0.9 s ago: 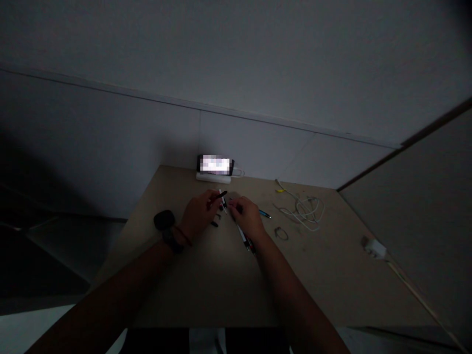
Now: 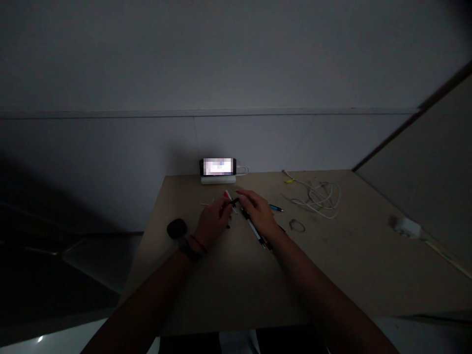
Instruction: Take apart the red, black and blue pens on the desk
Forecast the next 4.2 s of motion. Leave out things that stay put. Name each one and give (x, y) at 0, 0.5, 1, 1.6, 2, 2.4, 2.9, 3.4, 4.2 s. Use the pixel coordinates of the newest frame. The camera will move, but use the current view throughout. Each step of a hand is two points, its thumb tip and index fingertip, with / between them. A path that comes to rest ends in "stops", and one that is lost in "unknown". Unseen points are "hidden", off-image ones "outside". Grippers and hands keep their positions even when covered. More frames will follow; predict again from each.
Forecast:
left hand: (232, 207)/(234, 205) (238, 214)/(240, 208) (238, 212)/(235, 210) (234, 208)/(234, 216) (237, 210)/(233, 204) (233, 207)/(236, 212) (235, 210)/(236, 207) (237, 212)/(234, 202) (231, 207)/(234, 212)
right hand: (239, 197)/(234, 193) (237, 199)/(241, 215) (239, 195)/(248, 213) (239, 195)/(244, 212) (239, 196)/(239, 205) (238, 196)/(237, 204) (239, 198)/(236, 205) (239, 198)/(236, 204) (234, 201)/(233, 199)

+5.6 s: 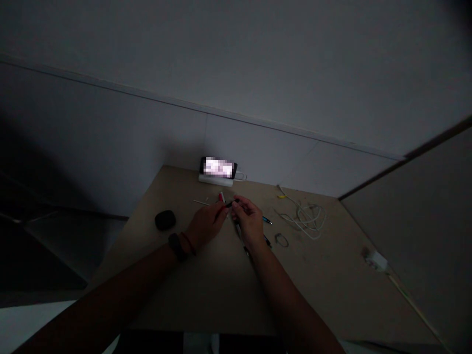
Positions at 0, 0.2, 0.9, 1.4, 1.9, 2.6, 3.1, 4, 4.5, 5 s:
red pen barrel: (222, 209) (222, 209) (222, 211) (221, 210) (211, 202) (221, 213) stops
black pen grip section: (229, 205) (231, 203) (238, 201) (240, 200) (237, 208) hidden hidden hidden hidden hidden
left hand: (228, 211)/(229, 212) (228, 211)/(228, 213) (228, 211)/(228, 213) (228, 211)/(225, 219) (218, 198)/(219, 207) (229, 213)/(231, 216) (229, 213)/(226, 220) stops
right hand: (232, 203)/(233, 198) (234, 204)/(234, 195) (240, 201)/(241, 193) (244, 199)/(245, 192) (232, 208)/(230, 203) (229, 205)/(229, 212) (238, 198)/(235, 205) (228, 213)/(224, 213) (229, 210)/(226, 211) (227, 206)/(224, 209)

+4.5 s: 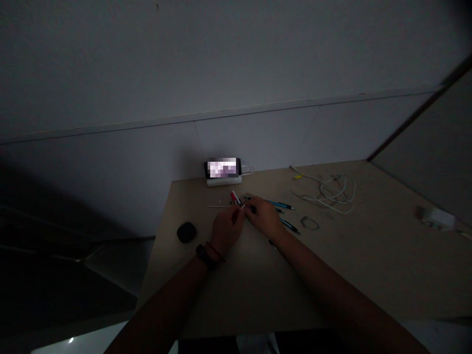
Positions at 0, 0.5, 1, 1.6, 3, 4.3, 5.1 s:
red pen barrel: (236, 213) (234, 212) (236, 212) (235, 213) (235, 214) (229, 204) (236, 202)
thin white pen refill: (243, 206) (241, 204) (253, 199) (251, 208) (246, 211) hidden (253, 222)
left hand: (244, 211)/(243, 217) (242, 209)/(242, 216) (244, 211)/(243, 218) (242, 210)/(243, 218) (244, 211)/(244, 218) (230, 200)/(235, 207) (227, 196)/(230, 207)
right hand: (244, 208)/(242, 209) (239, 205)/(238, 208) (264, 187)/(264, 193) (256, 190)/(256, 195) (248, 197)/(247, 196) (241, 203)/(240, 209) (245, 198)/(244, 197)

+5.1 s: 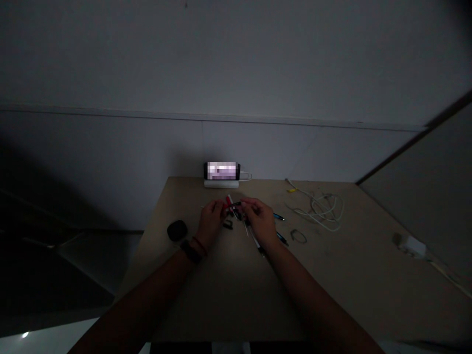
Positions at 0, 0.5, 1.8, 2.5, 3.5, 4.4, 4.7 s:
red pen barrel: (232, 206) (238, 207) (240, 215) (240, 213) hidden hidden hidden
left hand: (224, 199)/(225, 210) (230, 205)/(231, 217) (241, 223)/(243, 227) (242, 221)/(243, 230) (256, 251)/(259, 217) (254, 247)/(263, 220) (250, 242)/(263, 222)
right hand: (242, 203)/(240, 202) (252, 199)/(249, 201) (246, 205)/(251, 196) (243, 207)/(240, 205) (229, 226)/(222, 212) (228, 223)/(222, 226) (225, 230)/(218, 214)

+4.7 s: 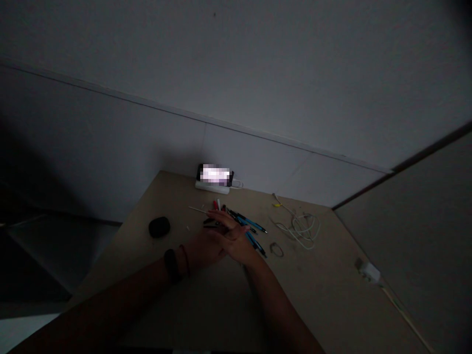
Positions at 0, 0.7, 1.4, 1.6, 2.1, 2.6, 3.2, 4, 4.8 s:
left hand: (232, 249)/(247, 231) (231, 253)/(245, 228) (232, 258)/(252, 226) (232, 257)/(248, 224) (223, 229)/(230, 228) (221, 225)/(226, 227) (198, 194)/(223, 200) (193, 196)/(225, 202) (222, 215)/(226, 206)
right hand: (210, 233)/(206, 217) (212, 228)/(208, 223) (216, 227)/(217, 236) (219, 227)/(217, 232) (234, 219)/(233, 219) (229, 230)/(233, 231) (229, 229)/(232, 231) (228, 227)/(229, 228) (230, 214)/(229, 210)

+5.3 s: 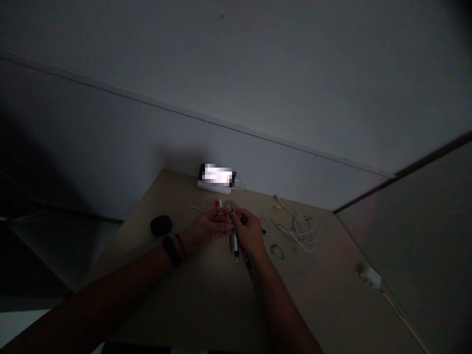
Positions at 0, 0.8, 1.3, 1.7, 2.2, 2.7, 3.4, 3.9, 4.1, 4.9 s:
white pen with black grip: (235, 240) (234, 241) (234, 241) (234, 241) (234, 239) (234, 239) (226, 224) (210, 219) (207, 210) (207, 210)
left hand: (230, 228)/(229, 212) (232, 230)/(233, 219) (230, 217)/(233, 220) (219, 204)/(219, 222) (226, 210)/(222, 222) (225, 210)/(228, 217) (234, 224)/(231, 230) (227, 215)/(224, 235) (220, 206)/(218, 231) (220, 207)/(216, 231)
right hand: (232, 213)/(229, 212) (230, 216)/(228, 215) (229, 215)/(226, 216) (230, 214)/(227, 216) (231, 213)/(229, 214) (231, 212)/(229, 214) (243, 207)/(243, 212) (234, 209)/(234, 219) (231, 210)/(228, 228) (233, 208)/(233, 230)

